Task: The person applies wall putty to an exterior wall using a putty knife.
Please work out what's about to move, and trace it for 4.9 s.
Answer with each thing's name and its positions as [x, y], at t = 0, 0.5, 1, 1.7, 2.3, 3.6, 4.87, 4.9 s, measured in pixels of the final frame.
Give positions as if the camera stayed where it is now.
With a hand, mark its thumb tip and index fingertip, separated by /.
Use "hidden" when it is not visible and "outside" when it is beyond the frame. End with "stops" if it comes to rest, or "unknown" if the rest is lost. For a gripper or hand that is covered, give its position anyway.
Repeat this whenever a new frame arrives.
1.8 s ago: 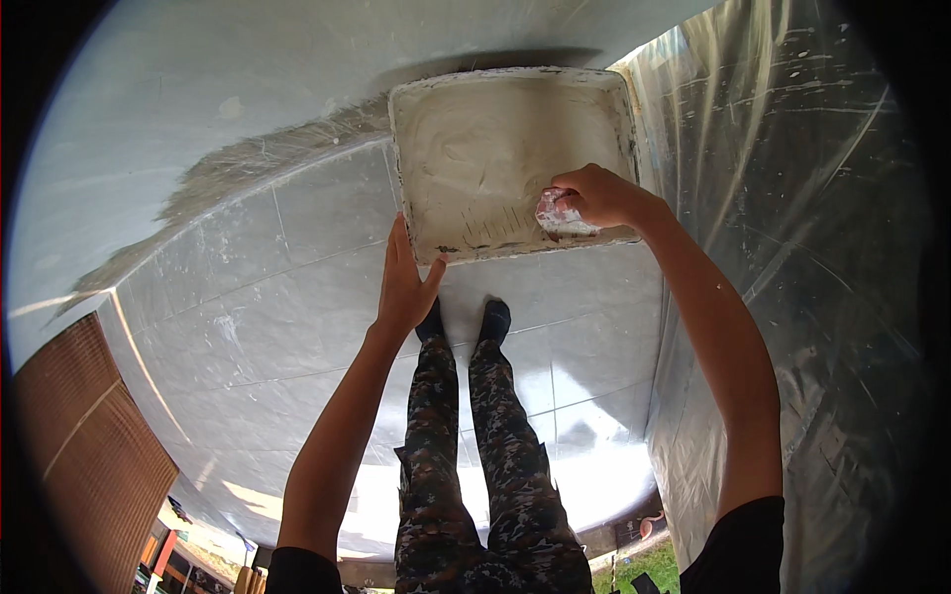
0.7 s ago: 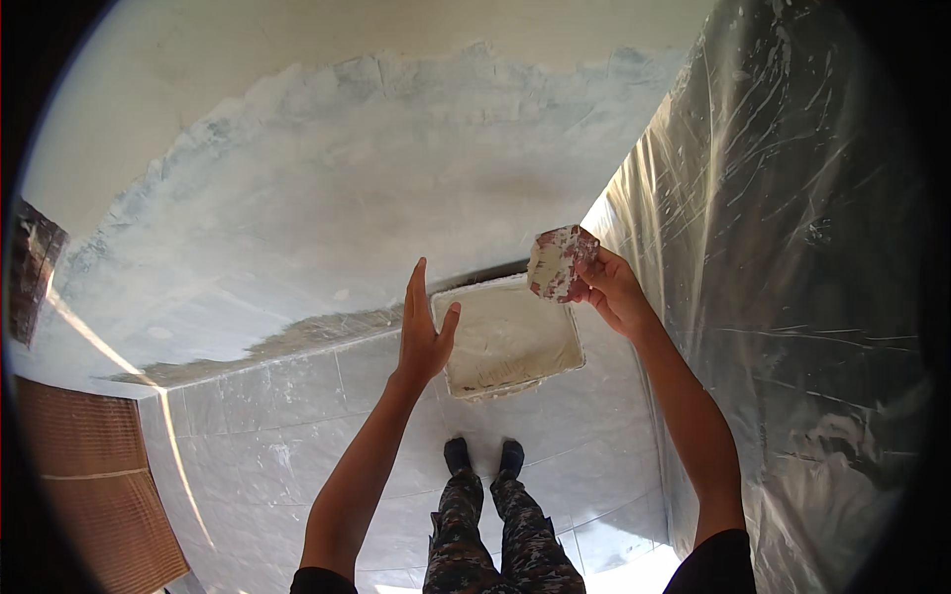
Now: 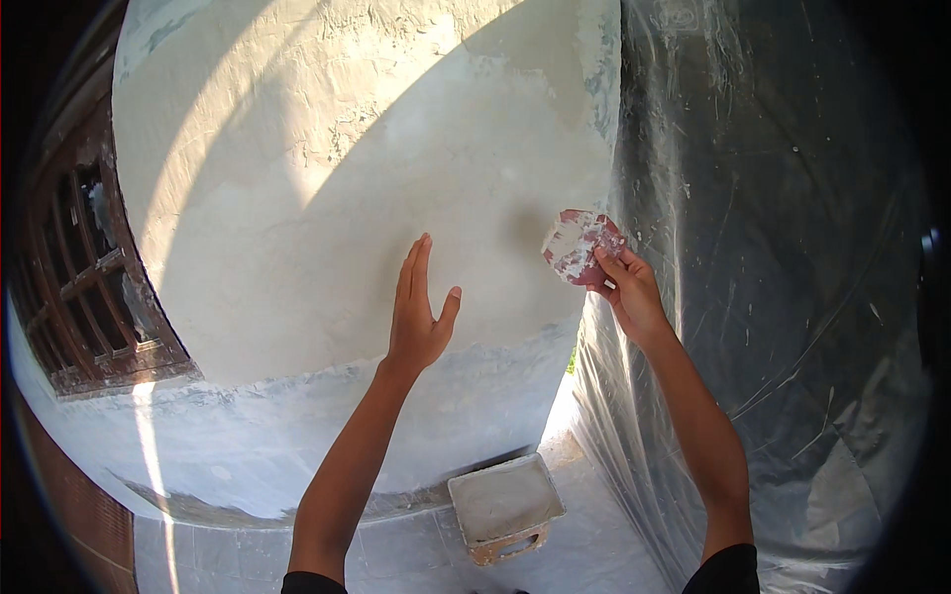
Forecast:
red plastic putty scraper: [582, 248] [538, 83] [506, 62] [503, 117] [523, 80] [535, 45] [560, 34] [547, 31]
right hand: [597, 252]/[587, 244] [553, 100]/[546, 80] [518, 83]/[505, 62] [515, 137]/[503, 119] [516, 82]/[535, 76] [540, 34]/[557, 42] [543, 21]/[557, 31] [536, 22]/[551, 30]

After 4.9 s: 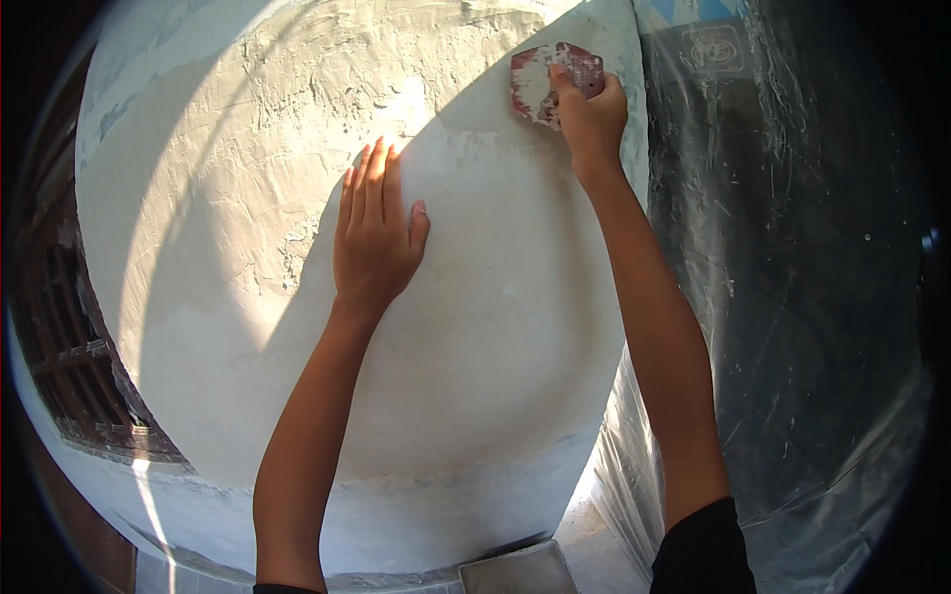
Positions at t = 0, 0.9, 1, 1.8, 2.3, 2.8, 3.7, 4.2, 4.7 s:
red plastic putty scraper: [554, 85] [563, 108] [601, 107] [549, 116] [591, 110] [600, 114] [518, 98] [576, 107] [562, 110]
right hand: [539, 73]/[560, 83] [557, 95]/[577, 101] [588, 87]/[604, 99] [564, 101]/[584, 106] [583, 97]/[602, 107] [589, 95]/[609, 106] [540, 84]/[562, 90] [567, 89]/[586, 100] [572, 95]/[591, 106]

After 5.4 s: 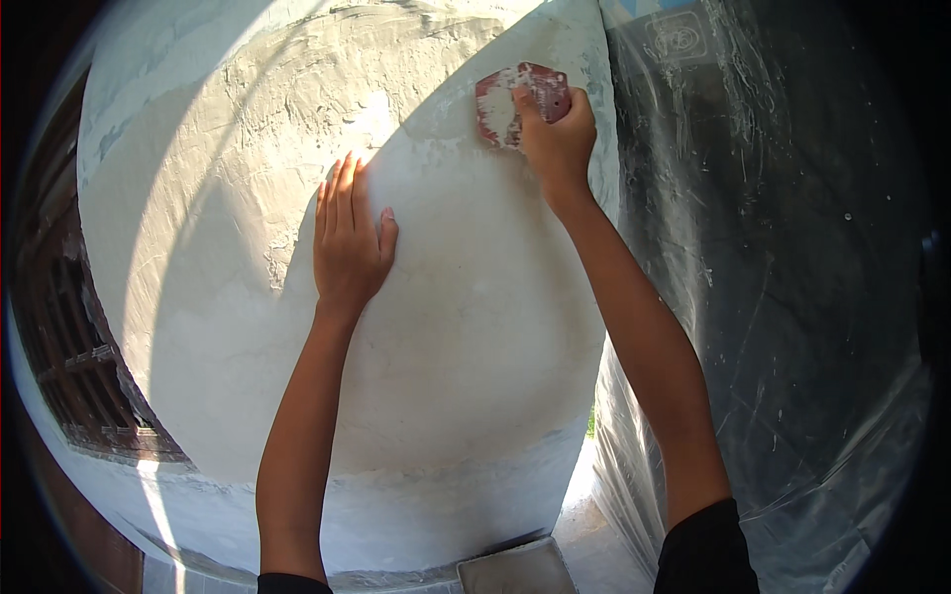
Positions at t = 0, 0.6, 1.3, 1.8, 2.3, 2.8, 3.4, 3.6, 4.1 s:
red plastic putty scraper: [520, 104] [541, 119] [582, 301] [573, 492] [553, 579] [542, 593] outside outside outside
left hand: [382, 210]/[361, 159] [373, 213]/[356, 162] [411, 365]/[405, 332] [431, 515]/[429, 496] outside/[457, 590] outside stops
right hand: [522, 92]/[544, 96] [542, 108]/[568, 111] [590, 289]/[592, 292] [585, 482]/[581, 481] [558, 571]/[561, 571] [544, 590]/[543, 586] [535, 593]/[534, 591] [532, 593]/[529, 592] outside

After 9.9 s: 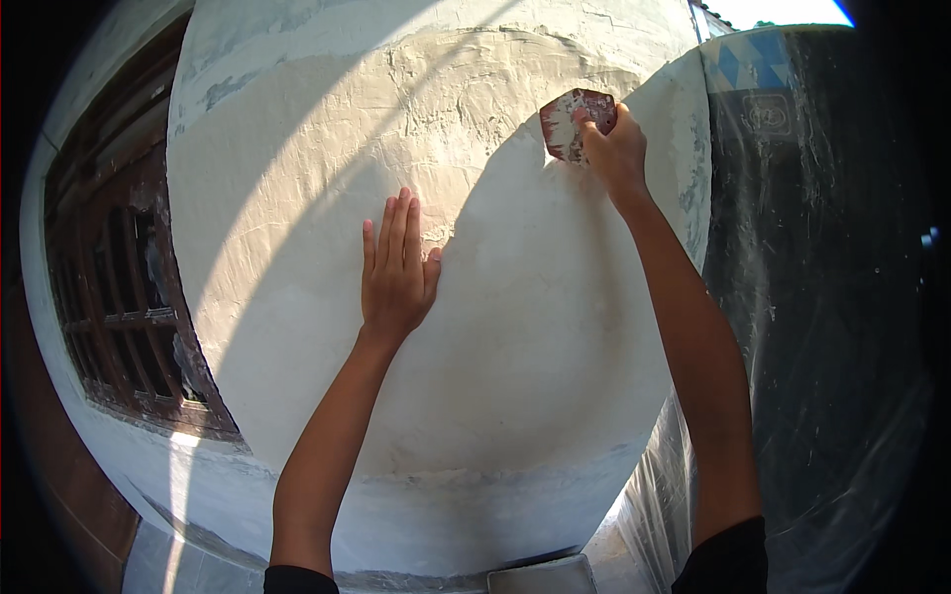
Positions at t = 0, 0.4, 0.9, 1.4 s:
red plastic putty scraper: [576, 125] [612, 122] [566, 137] [601, 128]
right hand: [577, 111]/[593, 117] [601, 106]/[611, 115] [578, 121]/[592, 124] [601, 116]/[611, 126]

